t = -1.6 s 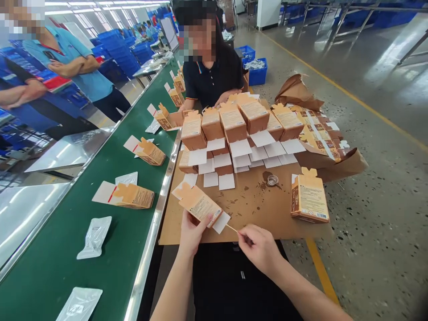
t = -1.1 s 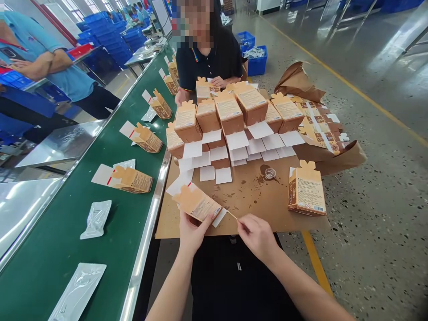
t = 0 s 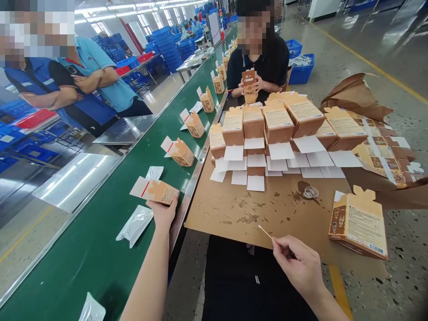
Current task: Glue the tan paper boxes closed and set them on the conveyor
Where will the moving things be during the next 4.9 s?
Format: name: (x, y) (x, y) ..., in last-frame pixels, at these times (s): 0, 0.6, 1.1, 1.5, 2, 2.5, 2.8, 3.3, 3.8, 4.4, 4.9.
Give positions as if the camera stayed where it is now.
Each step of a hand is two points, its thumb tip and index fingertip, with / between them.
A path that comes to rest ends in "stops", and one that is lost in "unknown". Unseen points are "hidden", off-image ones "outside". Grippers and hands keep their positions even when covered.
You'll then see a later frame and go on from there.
cotton swab: (267, 234) (300, 227) (310, 190) (298, 207) (248, 226) (268, 227) (268, 228) (292, 234) (292, 232) (249, 226) (270, 231)
tan paper box: (160, 192) (197, 125) stops
tan paper box: (217, 141) (210, 159) (202, 177) (220, 192) (222, 198) (226, 207) (162, 199) (183, 161) stops
tan paper box: hidden hidden hidden (217, 140) (217, 140) (217, 140) (217, 140) (217, 140) (217, 138) (227, 195) (237, 208)
right hand: (274, 241)/(275, 254) (313, 236)/(308, 245) (314, 194)/(314, 203) (304, 216)/(296, 221) (255, 228)/(251, 242) (278, 234)/(273, 243) (276, 235)/(274, 245) (300, 245)/(301, 254) (298, 244)/(298, 251) (257, 229)/(254, 242) (277, 236)/(274, 249)

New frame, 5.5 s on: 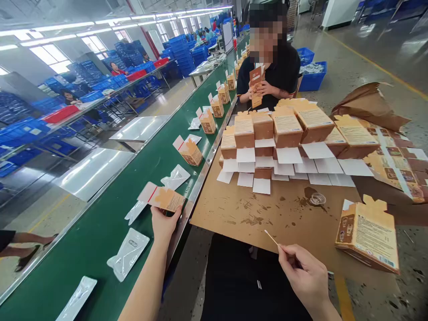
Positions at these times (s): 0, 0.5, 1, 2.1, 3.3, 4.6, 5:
cotton swab: (272, 239) (293, 236) (323, 203) (253, 234) (266, 236) (291, 238) (269, 238)
tan paper box: (166, 199) (211, 127) stops
tan paper box: (229, 143) (229, 143) (223, 143) (229, 197) (166, 196) (206, 127) (206, 127)
tan paper box: hidden hidden hidden hidden (227, 142) (222, 147) (223, 192)
left hand: (179, 204)/(161, 204) (179, 191)/(169, 185) (220, 145)/(218, 149) (234, 210)/(223, 200) (180, 202)/(159, 198) (220, 143)/(217, 150) (224, 203)/(217, 193)
right hand: (280, 246)/(280, 260) (300, 246)/(299, 256) (335, 207)/(335, 218) (263, 239)/(255, 250) (273, 245)/(270, 253) (301, 247)/(299, 259) (280, 245)/(276, 256)

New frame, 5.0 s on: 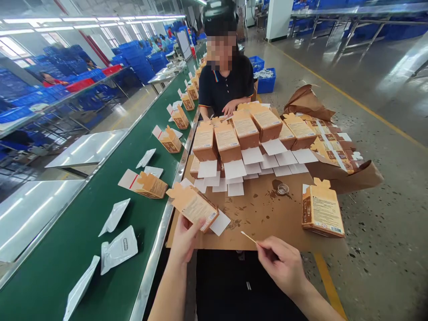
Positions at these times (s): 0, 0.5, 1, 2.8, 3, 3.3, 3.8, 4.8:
cotton swab: (249, 238) (235, 231) (258, 235) (263, 230) (268, 229) (257, 231) (230, 242) (250, 242)
tan paper box: (195, 206) (203, 208) (216, 221) (135, 197) stops
tan paper box: hidden hidden hidden (188, 167) (183, 211) (189, 219) (192, 212) (201, 224)
left hand: (201, 215)/(194, 205) (216, 220)/(201, 211) (224, 231)/(203, 223) (189, 192)/(184, 199) (191, 249)/(189, 245) (162, 220)/(169, 221) (199, 215)/(192, 211) (214, 230)/(196, 222)
right hand: (260, 242)/(258, 255) (243, 235)/(243, 248) (267, 239)/(265, 253) (271, 237)/(273, 249) (275, 238)/(279, 249) (265, 236)/(266, 247) (240, 246)/(238, 261) (259, 246)/(260, 262)

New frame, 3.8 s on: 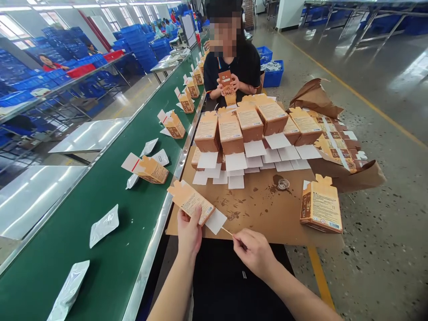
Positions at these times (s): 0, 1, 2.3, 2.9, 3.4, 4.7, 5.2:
cotton swab: (228, 232) (248, 232) hidden (228, 223) (250, 221) hidden (284, 201)
tan paper box: (192, 202) (201, 213) (158, 128) stops
tan paper box: hidden hidden (189, 158) (197, 196) (212, 205) (133, 185) (133, 185)
left hand: (198, 204)/(192, 201) (213, 220)/(195, 211) (194, 163)/(191, 169) (208, 204)/(197, 199) (220, 214)/(201, 208) (163, 207)/(140, 200) (205, 133)/(201, 138)
right hand: (237, 236)/(235, 249) (256, 236)/(256, 251) unknown

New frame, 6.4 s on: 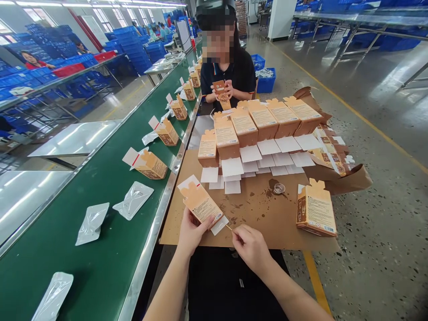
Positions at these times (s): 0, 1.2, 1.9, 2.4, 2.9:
cotton swab: (231, 229) (242, 231) (293, 205) (282, 191) (234, 228)
tan paper box: (202, 204) (124, 212) (163, 132) stops
tan paper box: hidden hidden hidden (182, 214) (197, 202)
left hand: (213, 215)/(200, 206) (147, 219)/(116, 222) unknown
right hand: (238, 232)/(238, 246) (250, 236)/(251, 249) (300, 215)/(295, 220) (287, 193)/(293, 198) (246, 232)/(243, 241)

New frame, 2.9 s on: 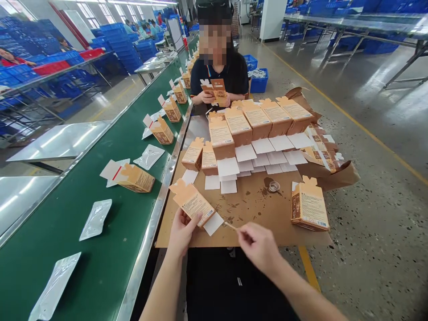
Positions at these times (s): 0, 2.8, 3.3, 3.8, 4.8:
cotton swab: (231, 226) hidden hidden (281, 220) (265, 199)
tan paper box: (193, 202) (121, 191) (134, 172) stops
tan paper box: (193, 155) (193, 155) (193, 155) (172, 161) (194, 199)
left hand: (200, 210)/(194, 204) (154, 194)/(128, 191) (146, 194)/(121, 191) (166, 167)/(162, 172) (201, 208)/(191, 202)

